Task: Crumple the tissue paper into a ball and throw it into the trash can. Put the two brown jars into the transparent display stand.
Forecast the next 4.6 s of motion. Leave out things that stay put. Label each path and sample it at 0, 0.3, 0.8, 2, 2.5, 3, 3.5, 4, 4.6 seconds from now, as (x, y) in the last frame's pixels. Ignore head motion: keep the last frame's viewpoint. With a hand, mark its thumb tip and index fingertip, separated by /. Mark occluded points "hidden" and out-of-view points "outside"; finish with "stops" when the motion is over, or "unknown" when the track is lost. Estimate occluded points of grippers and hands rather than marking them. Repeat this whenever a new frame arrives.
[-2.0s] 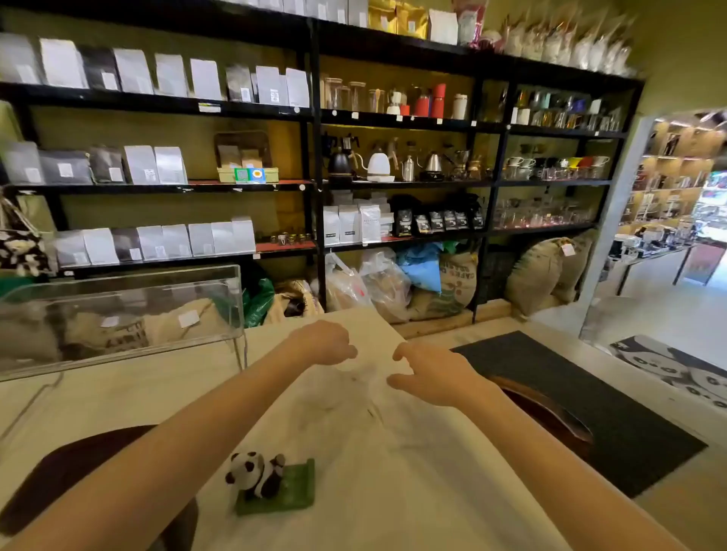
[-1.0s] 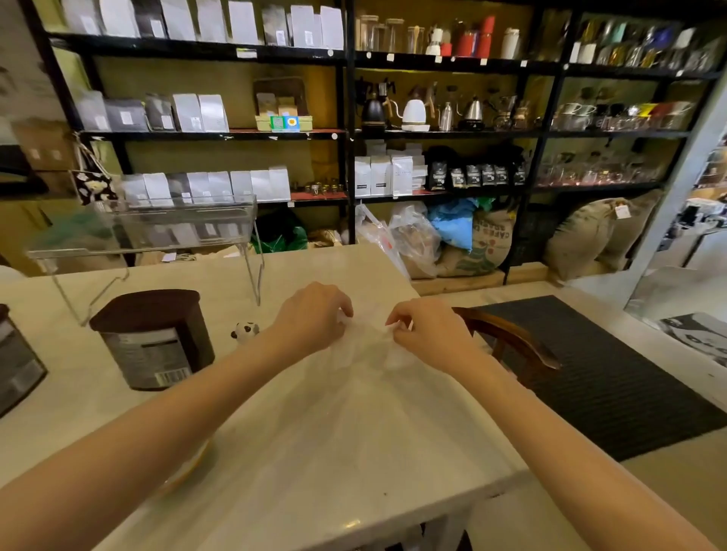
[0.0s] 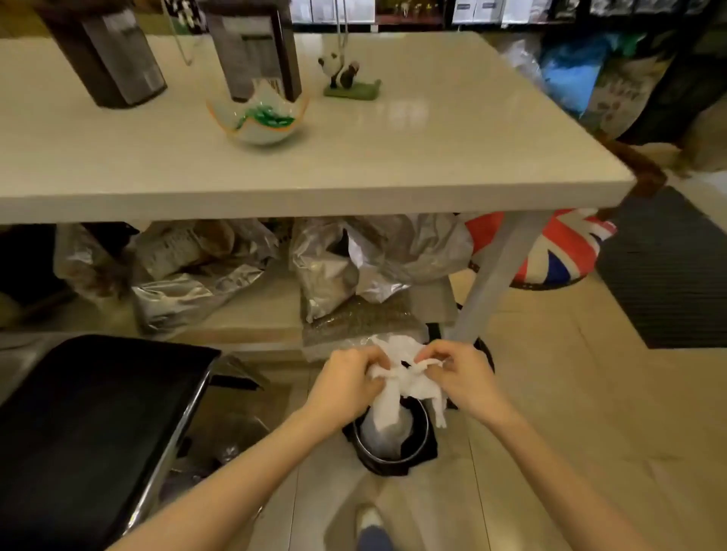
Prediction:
white tissue paper: (403, 375) (390, 406) (389, 422) (376, 414) hidden hidden hidden hidden hidden
brown lidded jar: (106, 55) (106, 55) (106, 55) (106, 55) (106, 55) (106, 55) (114, 60) (116, 54) outside
left hand: (383, 378)/(389, 367) (370, 414)/(370, 403) (382, 439)/(384, 435) (336, 283)/(328, 287) (214, 72)/(218, 90) outside (117, 58)/(37, 22) (110, 43)/(70, 7) outside
right hand: (425, 365)/(415, 368) (412, 407)/(407, 404) (396, 435)/(393, 431) (377, 292)/(371, 291) (280, 87)/(279, 100) outside (126, 29)/(135, 3) (129, 7)/(140, 18) outside

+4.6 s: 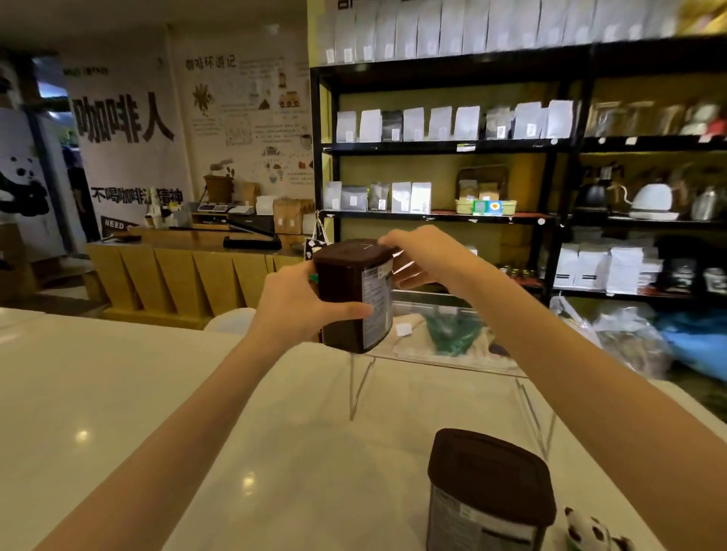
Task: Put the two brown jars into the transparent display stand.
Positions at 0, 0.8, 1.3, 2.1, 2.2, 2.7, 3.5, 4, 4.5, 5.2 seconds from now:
brown lidded jar: (356, 296) (391, 297) (390, 288) (388, 286) (388, 286) (381, 274) stops
brown lidded jar: (488, 500) (488, 500) (488, 500) (488, 500) (488, 500) (488, 500) (481, 507) (478, 460) (445, 316) (432, 307)
left hand: (370, 305)/(342, 262) (408, 302)/(382, 278) (406, 288)/(380, 268) (405, 290)/(375, 267) (403, 297)/(376, 272) (416, 323)/(414, 301) (493, 535)/(457, 465) (531, 491)/(468, 402) (467, 308)/(440, 263) (429, 301)/(436, 271)
right hand: (378, 240)/(379, 256) (414, 261)/(410, 266) (414, 253)/(407, 261) (410, 263)/(405, 273) (413, 276)/(410, 278) (496, 373)/(478, 358) (520, 469)/(512, 454) (543, 418)/(510, 424) (511, 273)/(477, 283) (472, 280)/(449, 281)

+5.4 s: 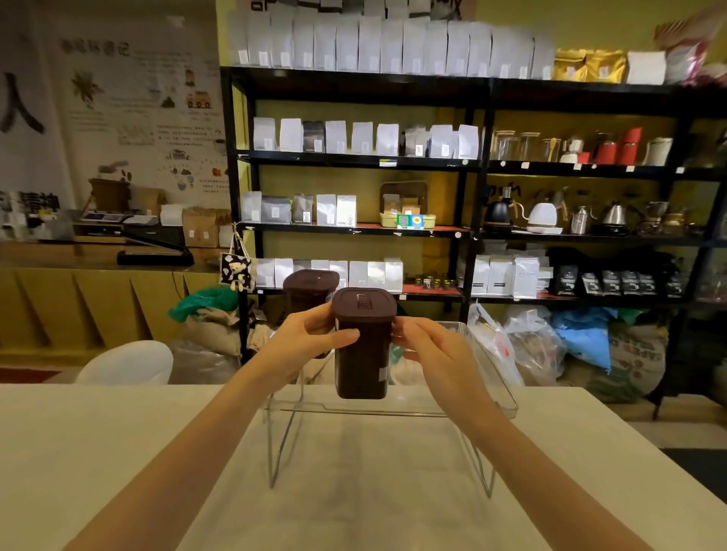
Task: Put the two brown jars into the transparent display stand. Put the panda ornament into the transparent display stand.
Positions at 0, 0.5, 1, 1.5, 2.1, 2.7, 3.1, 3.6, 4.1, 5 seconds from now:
brown lidded jar: (363, 343) (363, 339) (363, 327) (366, 319) (366, 317) (360, 313) stops
panda ornament on green base: outside outside outside outside outside outside outside outside outside (451, 323)
left hand: (358, 334)/(363, 300) (356, 362)/(346, 308) (345, 355)/(339, 301) (355, 336)/(343, 293) (352, 332)/(346, 291) (423, 361)/(406, 310) outside/(516, 489) outside outside/(532, 496) (444, 317)/(434, 300)
right hand: (407, 321)/(385, 315) (392, 317)/(375, 318) (390, 307)/(370, 309) (388, 297)/(370, 301) (384, 306)/(375, 301) (457, 390)/(442, 363) outside/(575, 521) outside outside/(585, 527) (476, 337)/(466, 315)

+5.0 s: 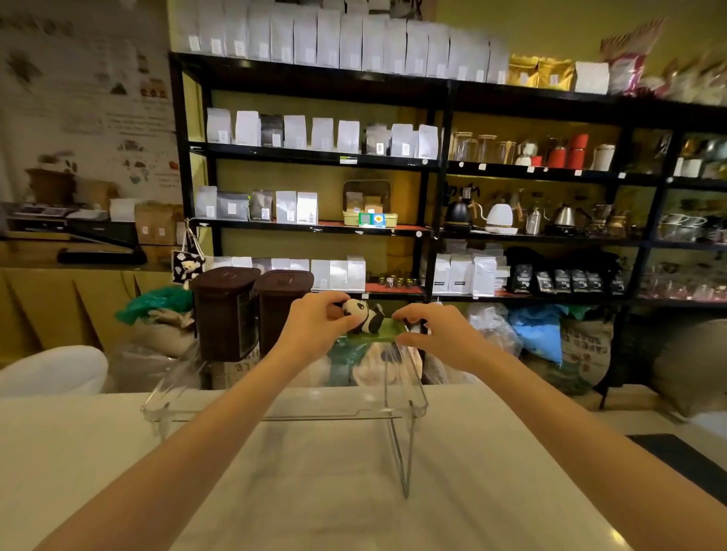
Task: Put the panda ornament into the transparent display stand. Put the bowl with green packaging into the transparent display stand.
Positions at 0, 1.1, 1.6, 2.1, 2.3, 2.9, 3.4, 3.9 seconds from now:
glass bowl with green packets: outside outside outside outside outside outside outside (370, 506)
left hand: (361, 315)/(355, 298) (348, 323)/(342, 309) (358, 323)/(354, 334) (399, 464)/(382, 404) outside/(391, 501) unknown
right hand: (396, 335)/(389, 313) (384, 337)/(379, 335) (386, 359)/(393, 367) (441, 526)/(426, 462) outside outside outside (428, 511)/(406, 501)

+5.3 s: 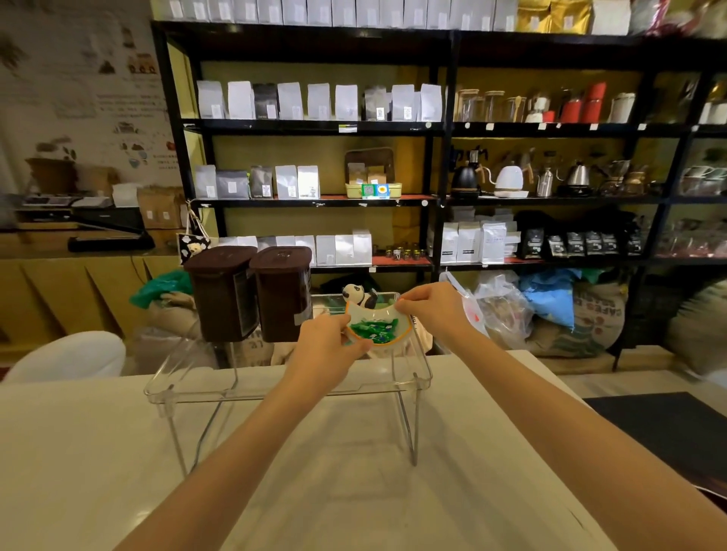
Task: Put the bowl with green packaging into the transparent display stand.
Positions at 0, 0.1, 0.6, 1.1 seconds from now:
right hand: (395, 301)/(396, 299) (395, 299)/(395, 297) (394, 294)/(393, 292) (421, 330)/(408, 345)

